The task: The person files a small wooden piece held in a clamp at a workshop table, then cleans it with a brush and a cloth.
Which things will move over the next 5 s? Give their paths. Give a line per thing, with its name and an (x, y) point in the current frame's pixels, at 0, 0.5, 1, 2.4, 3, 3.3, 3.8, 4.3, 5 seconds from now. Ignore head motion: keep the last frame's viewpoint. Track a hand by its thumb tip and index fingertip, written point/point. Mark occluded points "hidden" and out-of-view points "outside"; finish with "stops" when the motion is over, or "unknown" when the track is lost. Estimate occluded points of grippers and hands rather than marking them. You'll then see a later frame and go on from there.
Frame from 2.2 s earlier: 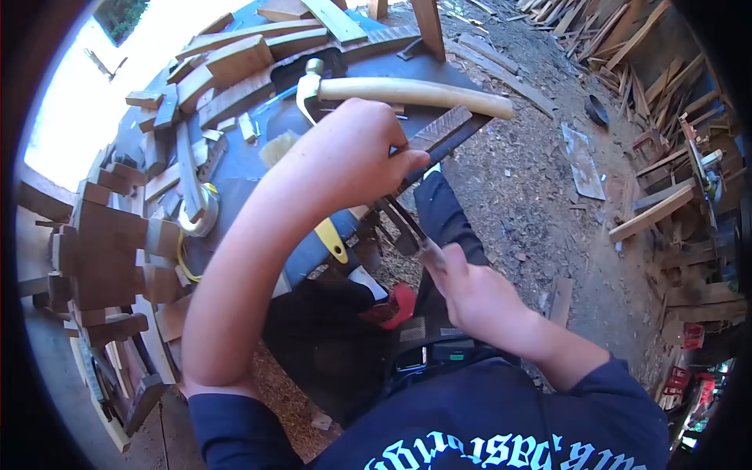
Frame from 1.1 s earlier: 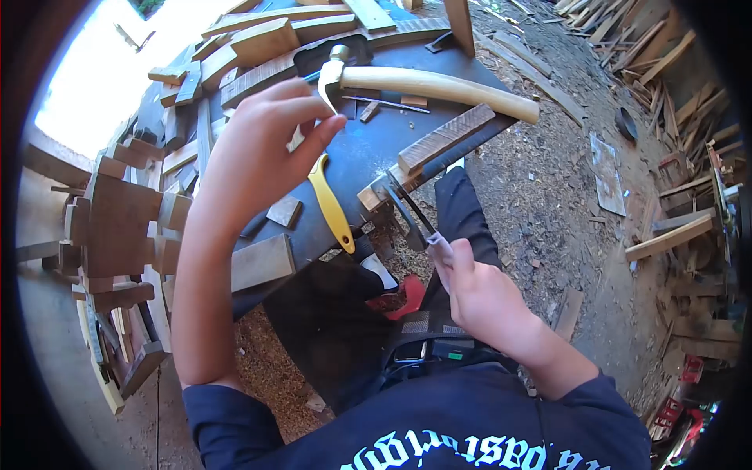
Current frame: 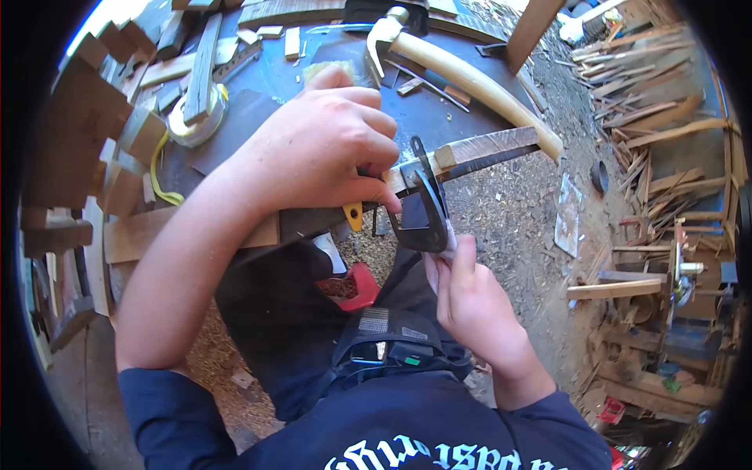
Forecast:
metal file with cloth-wrapped handle: (445, 221) (434, 183) (457, 220) (448, 231) (432, 188) (425, 182) (424, 227) (418, 190) (436, 185)
left hand: (385, 204)/(360, 171) (385, 206)/(361, 173) (386, 207)/(365, 172) (384, 207)/(358, 172) (386, 210)/(362, 174) (391, 205)/(367, 169) (389, 209)/(374, 170) (392, 209)/(379, 173) (385, 204)/(371, 167)
right hand: (433, 262)/(449, 231) (433, 238)/(444, 206) (468, 278)/(475, 235) (436, 274)/(451, 249) (434, 250)/(449, 224) (437, 238)/(447, 210) (438, 275)/(447, 252) (436, 243)/(443, 218) (455, 254)/(460, 211)

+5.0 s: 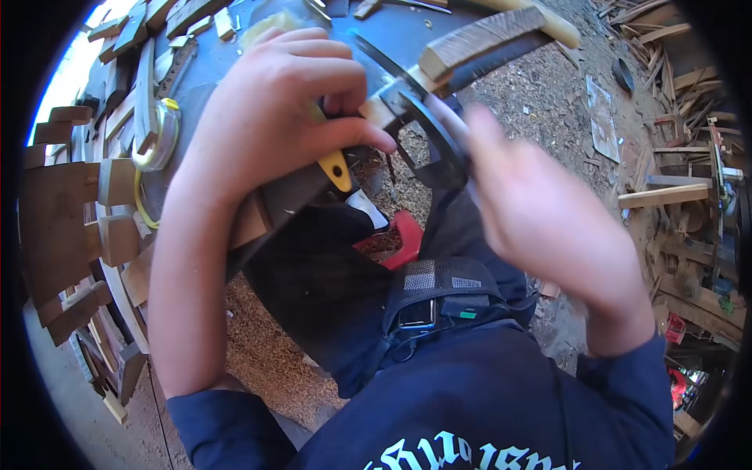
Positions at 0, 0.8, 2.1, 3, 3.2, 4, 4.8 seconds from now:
metal file with cloth-wrapped handle: (432, 103) (430, 102) (449, 124) (435, 81) (478, 135) (439, 92) (466, 120)
left hand: (374, 146)/(337, 108) (372, 145)/(336, 106) (369, 144)/(336, 108) (363, 160)/(324, 131) (357, 145)/(317, 119) (377, 145)/(328, 118) (386, 146)/(337, 118)
right hand: (482, 184)/(472, 127) (483, 185)/(480, 148) (477, 189)/(479, 149) (468, 174)/(455, 142) (470, 200)/(469, 163) (471, 182)/(467, 138) (501, 198)/(497, 144)

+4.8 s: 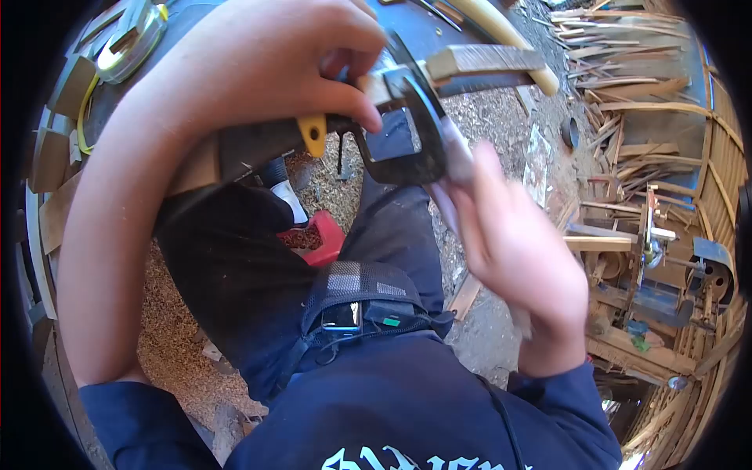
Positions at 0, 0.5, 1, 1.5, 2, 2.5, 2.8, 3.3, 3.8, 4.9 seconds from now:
metal file with cloth-wrapped handle: (448, 126) (446, 119) (440, 117) (454, 147) (454, 110) (425, 145) (432, 147) (422, 126) (468, 169) (441, 107)
left hand: (375, 123)/(336, 79) (366, 124)/(327, 82) (365, 123)/(328, 83) (359, 113)/(323, 76) (360, 131)/(326, 90) (329, 120)/(298, 91) (348, 125)/(316, 90) (370, 125)/(327, 85) (355, 129)/(309, 87) (367, 129)/(332, 81)
right hand: (462, 206)/(469, 155) (439, 187)/(452, 133) (436, 191)/(443, 146) (437, 202)/(436, 171) (427, 178)/(416, 141) (422, 174)/(417, 139) (415, 184)/(410, 149) (420, 171)/(419, 136) (458, 207)/(456, 154) (446, 184)/(444, 152)

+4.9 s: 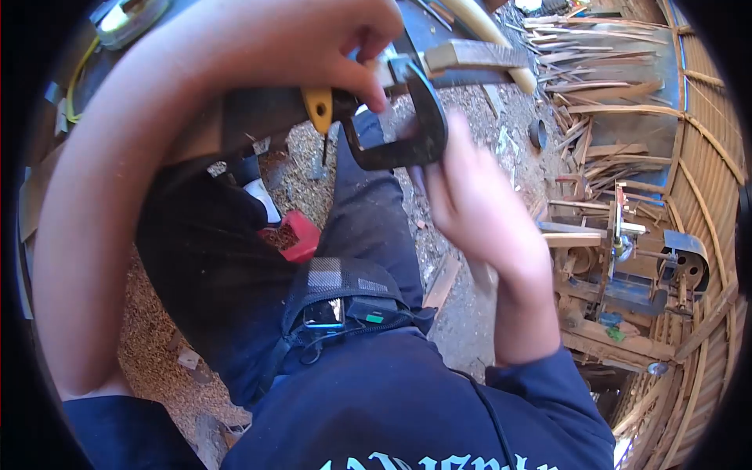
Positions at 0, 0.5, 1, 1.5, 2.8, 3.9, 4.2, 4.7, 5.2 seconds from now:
metal file with cloth-wrapped handle: (432, 96) (447, 146) (423, 120) (438, 155) (433, 101) (416, 117) (416, 116) (441, 163) (443, 207)
left hand: (373, 108)/(341, 62) (360, 96)/(330, 64) (357, 105)/(331, 68) (354, 98)/(318, 62) (372, 99)/(344, 64) (356, 109)/(311, 69) (368, 96)/(324, 55) (366, 99)/(330, 48) (381, 89)/(364, 39)
right hand: (435, 168)/(434, 139) (424, 173)/(436, 144) (417, 159)/(426, 128) (416, 168)/(424, 143) (420, 151)/(436, 132) (418, 153)/(420, 125) (413, 152)/(417, 124) (416, 185)/(431, 155) (443, 238)/(452, 224)

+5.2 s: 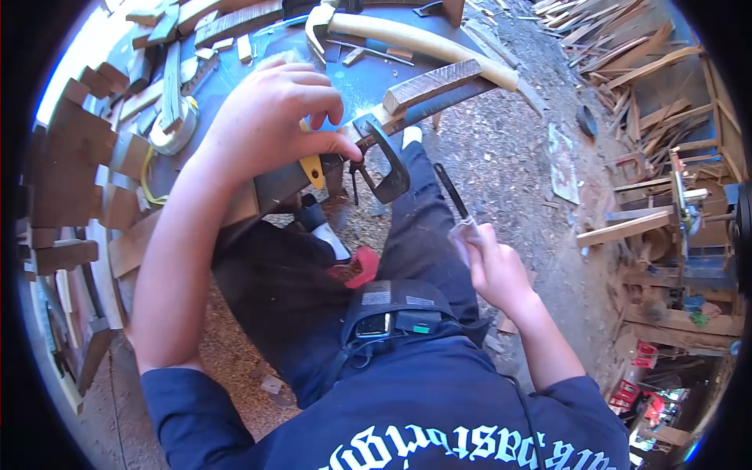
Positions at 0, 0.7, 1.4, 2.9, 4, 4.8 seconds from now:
metal file with cloth-wrapped handle: (465, 220) (428, 223) stops
yellow-handled paintbrush: (298, 132) (310, 125) (257, 164) (329, 204) (348, 197) (379, 251)
left hand: (350, 147)/(325, 117) (311, 152)/(323, 136) (230, 143)/(228, 132) (325, 234)/(310, 221) (345, 227)/(340, 206) (373, 293)/(366, 259)
right hand: (470, 248)/(477, 234) (437, 233)/(441, 232) stops

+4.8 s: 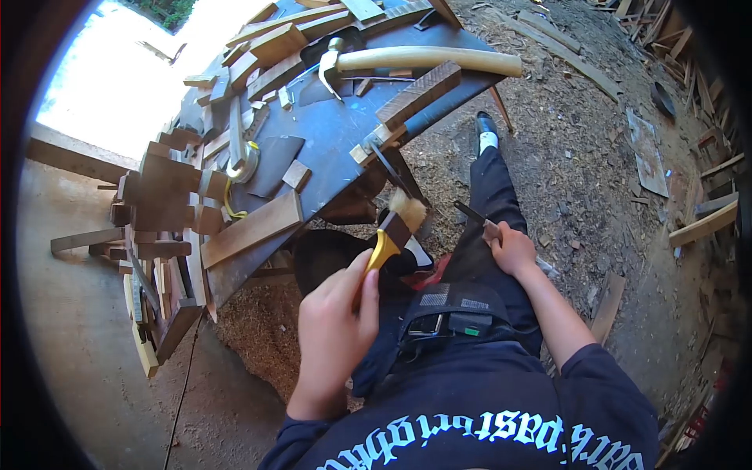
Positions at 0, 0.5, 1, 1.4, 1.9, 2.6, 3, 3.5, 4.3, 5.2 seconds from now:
yellow-handled paintbrush: (385, 246) (395, 164) (404, 152) (411, 158) (448, 172) (415, 163) (451, 156) (351, 93) (292, 186) (235, 181)
left hand: (373, 279)/(368, 251) (408, 185)/(396, 186) (406, 178)/(396, 182) (418, 196)/(407, 169) (458, 194)/(445, 198) (428, 194)/(420, 168) (418, 191)/(428, 168) (325, 104)/(343, 101) (261, 180)/(269, 179) (215, 220)/(220, 189)

